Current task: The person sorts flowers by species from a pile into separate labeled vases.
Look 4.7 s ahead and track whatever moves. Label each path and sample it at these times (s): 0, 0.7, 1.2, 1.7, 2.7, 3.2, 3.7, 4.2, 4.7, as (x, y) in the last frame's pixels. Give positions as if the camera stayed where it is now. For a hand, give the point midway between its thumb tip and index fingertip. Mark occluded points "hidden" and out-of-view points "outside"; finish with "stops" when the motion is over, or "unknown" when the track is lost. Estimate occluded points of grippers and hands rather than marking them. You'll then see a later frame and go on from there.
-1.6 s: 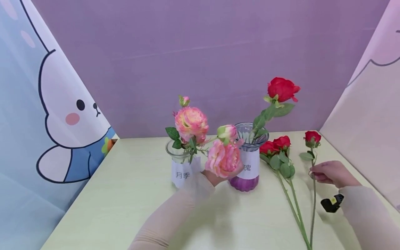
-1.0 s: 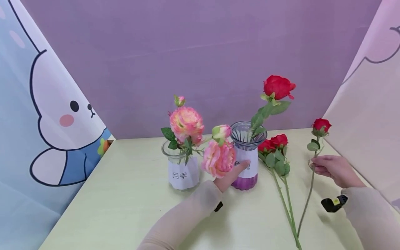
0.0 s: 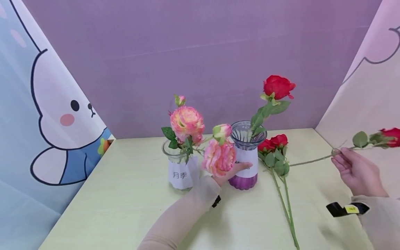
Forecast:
red rose with stem: (342, 153) hidden hidden hidden (335, 101) (304, 96) (286, 101) (274, 118) (275, 120)

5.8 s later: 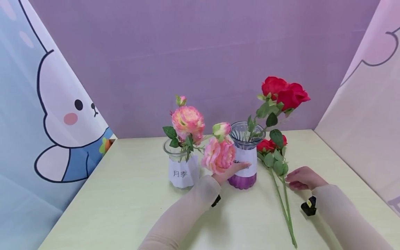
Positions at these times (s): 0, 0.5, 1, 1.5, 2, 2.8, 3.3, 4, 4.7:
red rose with stem: (284, 179) (284, 181) (286, 173) (303, 169) (325, 165) (337, 154) (338, 143) (325, 118) (290, 103)
right hand: (286, 181) (283, 188) (285, 177) (300, 170) (315, 164) (334, 153) (334, 142) (318, 119) (271, 124)

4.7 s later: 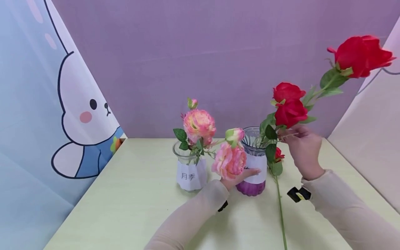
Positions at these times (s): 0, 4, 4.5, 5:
red rose with stem: (304, 110) (273, 121) stops
left hand: (247, 156) (255, 161) (254, 159) (257, 164)

